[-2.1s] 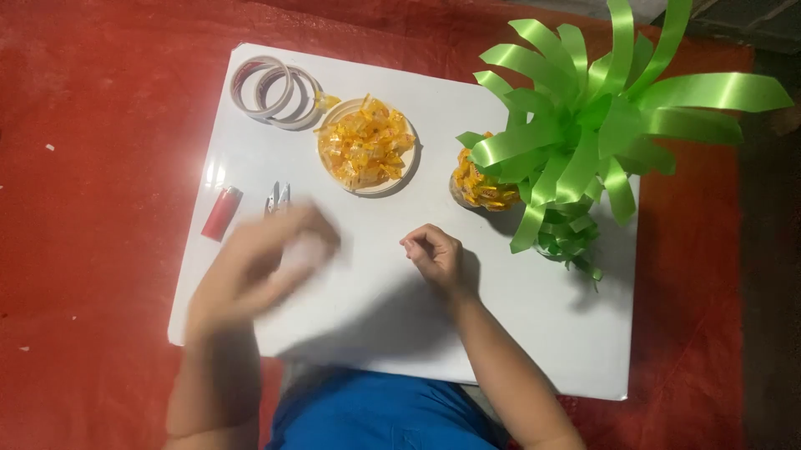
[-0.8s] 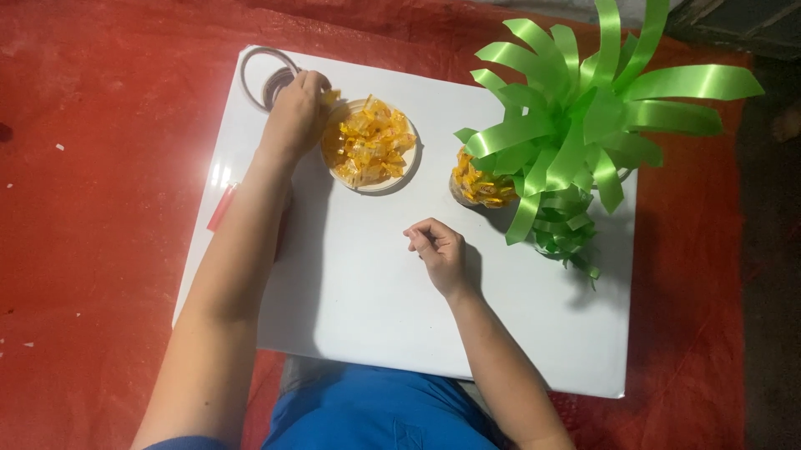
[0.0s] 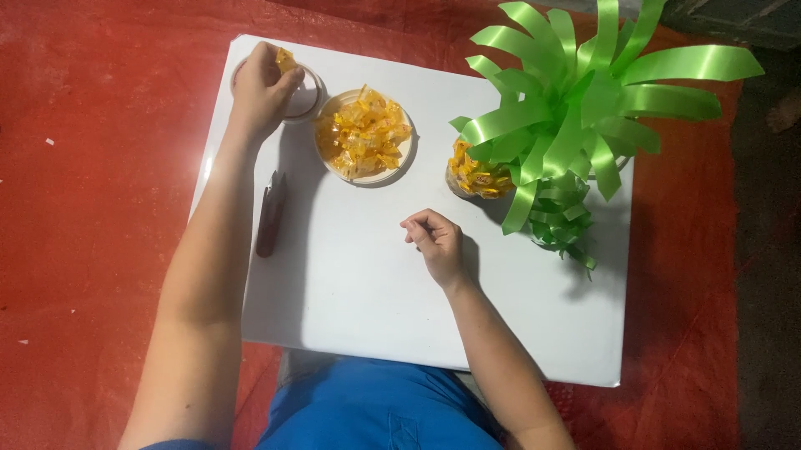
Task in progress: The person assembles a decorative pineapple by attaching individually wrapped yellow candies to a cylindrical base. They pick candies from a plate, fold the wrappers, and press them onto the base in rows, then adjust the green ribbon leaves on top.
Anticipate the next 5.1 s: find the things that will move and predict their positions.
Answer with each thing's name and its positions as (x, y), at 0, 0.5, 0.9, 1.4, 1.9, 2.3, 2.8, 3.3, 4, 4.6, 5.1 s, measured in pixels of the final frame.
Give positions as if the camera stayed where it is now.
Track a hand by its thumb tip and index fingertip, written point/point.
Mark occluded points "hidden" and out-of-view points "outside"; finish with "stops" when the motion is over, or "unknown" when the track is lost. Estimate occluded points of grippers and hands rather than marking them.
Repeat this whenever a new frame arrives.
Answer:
yellow wrapped candy: (285, 60) (434, 215) (428, 221) (429, 222) (430, 224) (430, 225) (424, 224) (423, 225) (425, 215) (418, 209) (415, 206)
left hand: (298, 71)/(282, 71) (440, 235)/(428, 205) (441, 239)/(434, 214) (435, 232)/(430, 208) (436, 235)/(434, 212) (437, 240)/(426, 212) (422, 213)/(419, 216) (422, 218)/(417, 219) (414, 208)/(422, 201) (410, 207)/(407, 209) (405, 201)/(401, 203)
right hand: (411, 223)/(404, 231) (454, 207)/(441, 205) (445, 213)/(440, 215) (440, 214)/(440, 219) (438, 217)/(441, 223) (440, 215)/(444, 222) (432, 212)/(435, 223) (425, 219)/(429, 222) (438, 214)/(434, 230) (430, 218)/(431, 224) (430, 216)/(430, 220)

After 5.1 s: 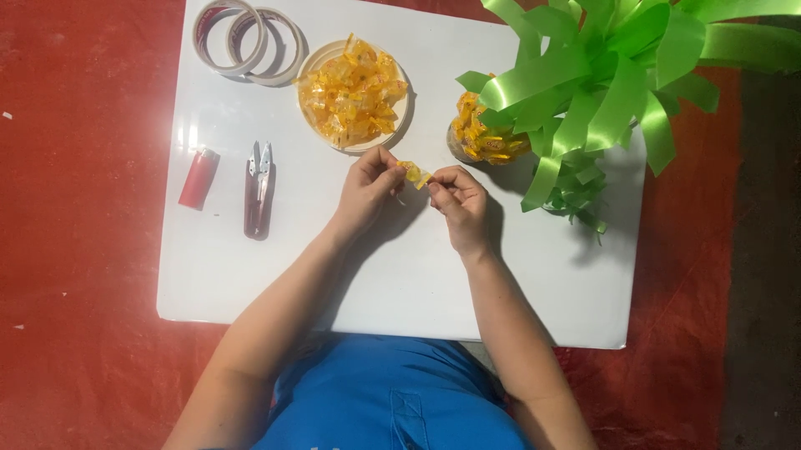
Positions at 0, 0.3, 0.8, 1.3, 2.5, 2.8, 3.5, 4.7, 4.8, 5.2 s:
yellow wrapped candy: (414, 175) (409, 170) (417, 181) (418, 185) (402, 155) (409, 165) (404, 165) (466, 219) (455, 207) (434, 169)
candy pineapple with green ribbon leaves: (524, 103) (524, 103) (524, 103) (524, 103) (524, 103) (524, 103) (486, 125) (502, 110) stops
left hand: (403, 170)/(399, 173) (398, 166)/(395, 171) (408, 176)/(402, 180) (412, 173)/(410, 182) (407, 165)/(411, 157) (412, 170)/(417, 159) (403, 164)/(405, 156) (456, 221)/(466, 217) (452, 217)/(459, 206) (429, 180)/(423, 160)
right hand: (431, 185)/(431, 190) (431, 189)/(436, 199) (433, 184)/(425, 186) (426, 185)/(427, 195) (480, 201)/(481, 210) (490, 146)/(491, 149) (517, 34)/(511, 26) (529, 20)/(556, 77) (528, 21)/(554, 79) (526, 21)/(546, 81)

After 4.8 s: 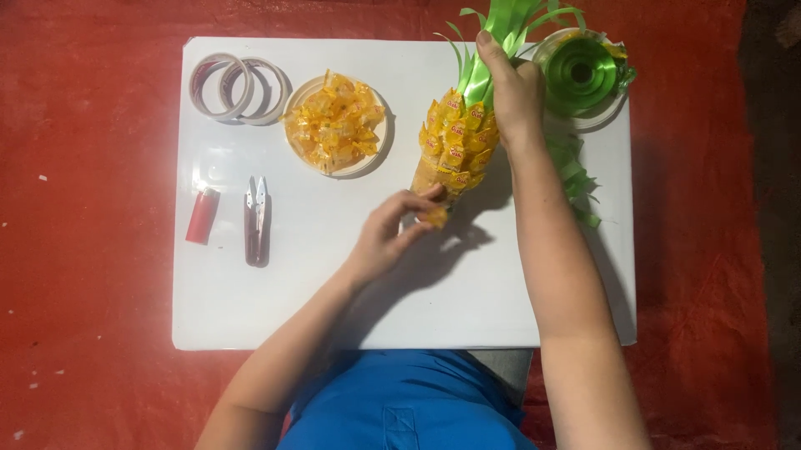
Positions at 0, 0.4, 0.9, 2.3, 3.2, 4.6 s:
yellow wrapped candy: (434, 216) (412, 183) (435, 177) (440, 175) (438, 178) hidden
left hand: (433, 227)/(438, 215) (408, 194)/(401, 176) (428, 183)/(424, 174) (434, 182)/(428, 171) (433, 183)/(418, 180) (443, 206)/(451, 186)
right hand: (480, 38)/(514, 87) (478, 38)/(507, 89) (474, 36)/(506, 87) (476, 39)/(507, 88) (479, 40)/(500, 84) (502, 41)/(505, 46)

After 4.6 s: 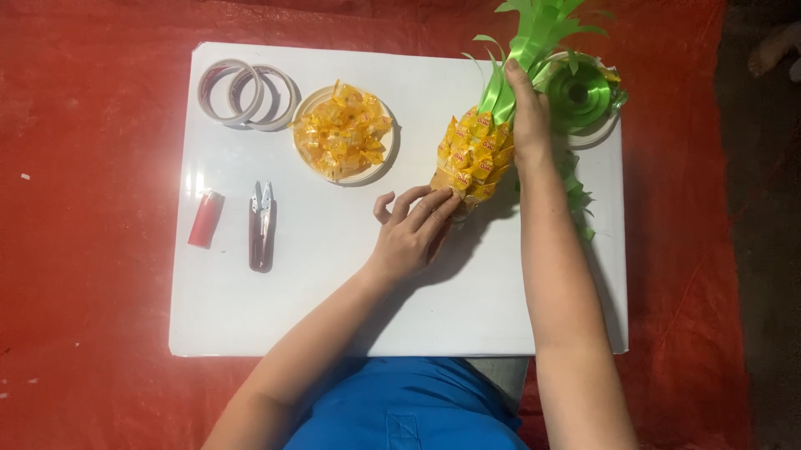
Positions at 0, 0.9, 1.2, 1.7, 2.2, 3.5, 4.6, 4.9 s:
candy pineapple with green ribbon leaves: (482, 136) (479, 137) (480, 137) (473, 138) (477, 141) (468, 142) stops
left hand: (447, 216)/(456, 197) (454, 219)/(452, 198) (448, 216)/(446, 200) (521, 389)/(504, 387) (438, 225)/(447, 216) (417, 199)/(416, 194) (427, 202)/(418, 203) (426, 201)/(419, 210)
right hand: (509, 62)/(508, 66) (506, 63)/(508, 65) (507, 64)/(508, 68) (499, 62)/(500, 62) (506, 64)/(509, 69) (477, 105)/(491, 96) (471, 110)/(475, 91) (471, 111)/(473, 95)

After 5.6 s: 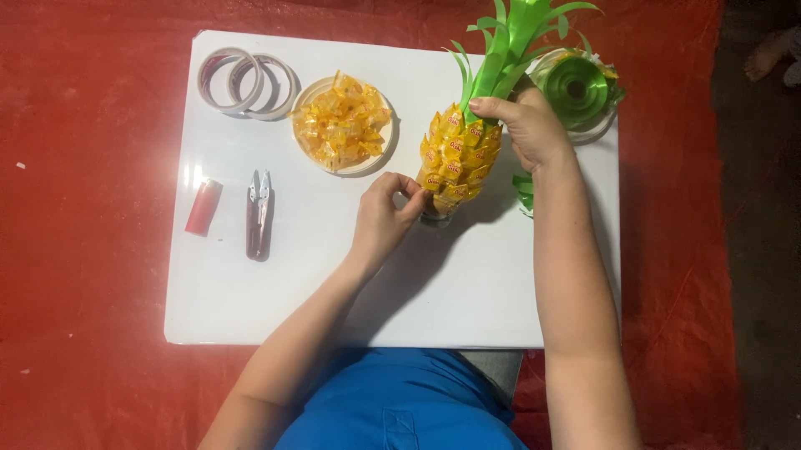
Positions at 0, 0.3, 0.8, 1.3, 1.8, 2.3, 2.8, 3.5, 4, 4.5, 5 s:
left hand: (422, 194)/(416, 201) (422, 191)/(416, 200) (426, 188)/(417, 183) (427, 192)/(414, 185) (409, 195)/(416, 190) (407, 202)/(424, 198) (420, 196)/(419, 198) (424, 200)/(415, 203) (421, 198)/(415, 211) (419, 196)/(403, 208) (411, 211)/(424, 198)
right hand: (470, 104)/(473, 87) (470, 103)/(471, 82) (475, 106)/(477, 89) (475, 106)/(476, 85) (482, 105)/(483, 88) (483, 101)/(485, 89) (470, 98)/(495, 93) (460, 102)/(463, 94) (458, 103)/(461, 100) (463, 101)/(467, 96) (470, 103)/(498, 116)

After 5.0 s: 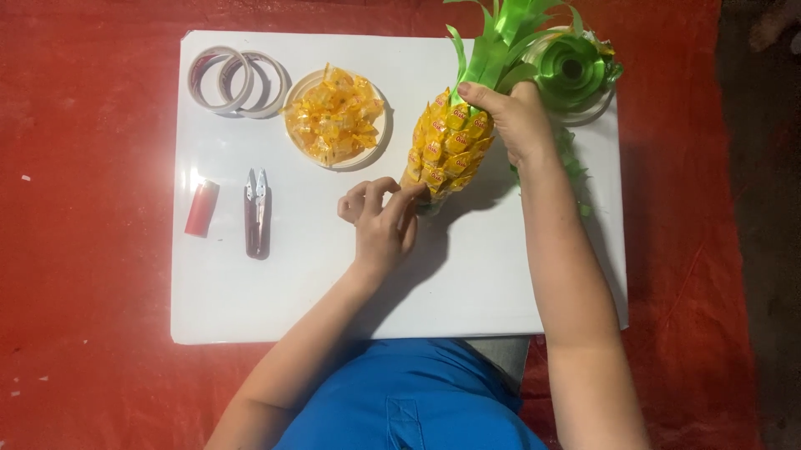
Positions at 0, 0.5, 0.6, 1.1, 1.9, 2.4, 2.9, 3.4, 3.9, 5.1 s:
candy pineapple with green ribbon leaves: (457, 125) (457, 122) (457, 123) (456, 121) (460, 121) (464, 127) (464, 123) (469, 128) (479, 138) (473, 161)
left hand: (408, 201)/(420, 187) (434, 221)/(434, 189) (443, 223)/(435, 185) (434, 222)/(435, 191) (407, 212)/(414, 191) (394, 209)/(410, 186) (406, 222)/(440, 199) (399, 208)/(428, 191) (412, 219)/(448, 199) (440, 178)/(447, 172)
right hand: (461, 87)/(492, 99) (460, 83)/(494, 95) (458, 82)/(488, 100) (458, 79)/(482, 96) (465, 82)/(474, 91) (478, 86)/(473, 79) (477, 85)/(471, 76) (486, 91)/(475, 79) (495, 85)/(469, 83) (489, 132)/(457, 76)

